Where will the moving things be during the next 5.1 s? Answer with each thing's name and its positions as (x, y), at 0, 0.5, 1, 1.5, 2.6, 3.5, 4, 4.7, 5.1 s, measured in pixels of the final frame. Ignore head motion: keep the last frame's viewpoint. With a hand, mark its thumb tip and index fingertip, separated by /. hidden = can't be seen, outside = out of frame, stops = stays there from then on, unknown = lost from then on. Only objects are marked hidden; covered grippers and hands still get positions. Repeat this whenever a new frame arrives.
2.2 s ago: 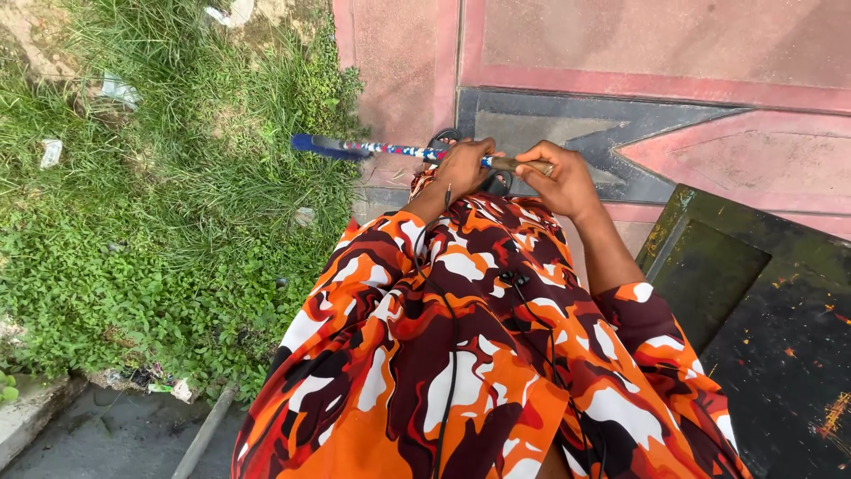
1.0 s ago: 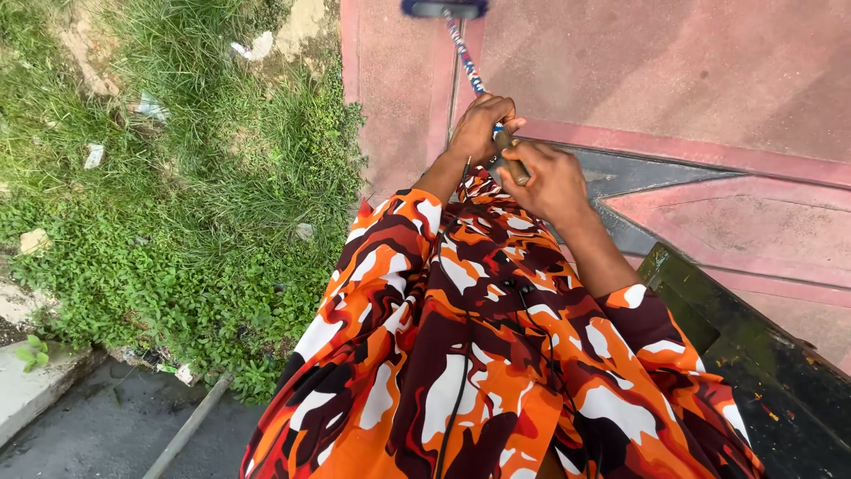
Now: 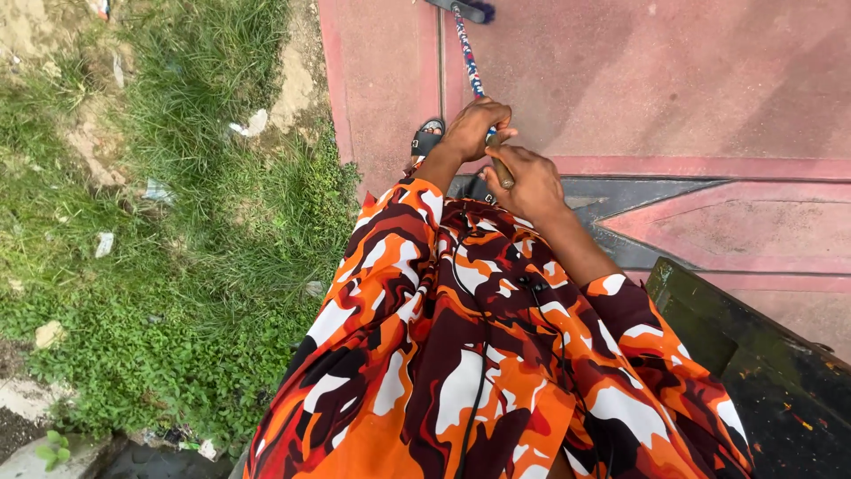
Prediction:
blue broom with patterned handle: (472, 69) (374, 108) (398, 55) (357, 50) outside outside outside outside outside
left hand: (516, 136)/(497, 128) (460, 129)/(447, 122) (458, 111)/(443, 108) (455, 64)/(442, 64) outside outside outside outside outside
right hand: (484, 173)/(490, 150) (449, 143)/(439, 129) (431, 133)/(428, 112) (452, 86)/(442, 71) outside outside outside outside outside

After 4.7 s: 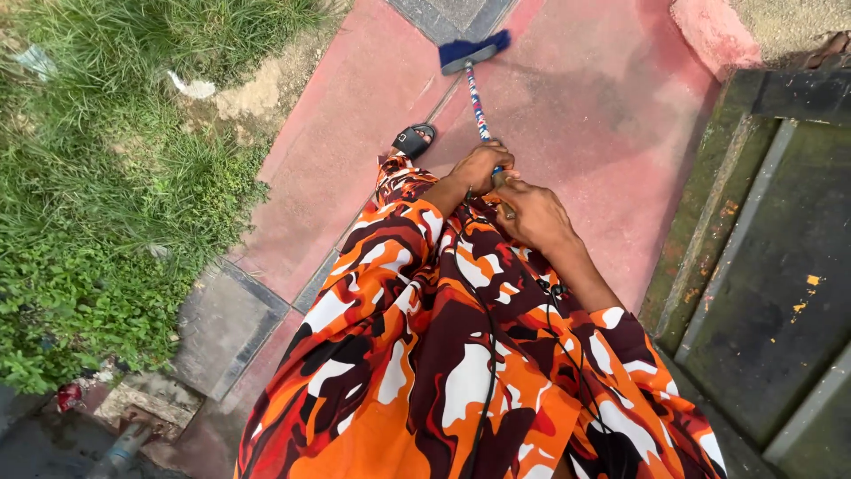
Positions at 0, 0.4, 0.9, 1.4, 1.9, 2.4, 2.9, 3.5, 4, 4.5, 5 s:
blue broom with patterned handle: (480, 117) (448, 159) (456, 185) (433, 175) (378, 223) (414, 186) (377, 203) (545, 82) (449, 114) (501, 57) (383, 75)
left hand: (518, 177)/(504, 174) (528, 182)/(521, 177) (506, 220)/(509, 210) (516, 208)/(511, 203) (452, 237)/(454, 224) (495, 215)/(479, 214) (457, 216)/(460, 199) (561, 159)/(558, 151) (514, 145)/(526, 128) (534, 132)/(533, 125) (486, 102)/(480, 98)
right hand: (504, 206)/(500, 192) (555, 222)/(543, 208) (522, 251)/(510, 237) (512, 257)/(503, 244) (451, 267)/(443, 257) (465, 269)/(455, 255) (478, 242)/(466, 234) (567, 185)/(566, 169) (567, 148)/(559, 140) (529, 151)/(525, 135) (491, 123)/(483, 116)

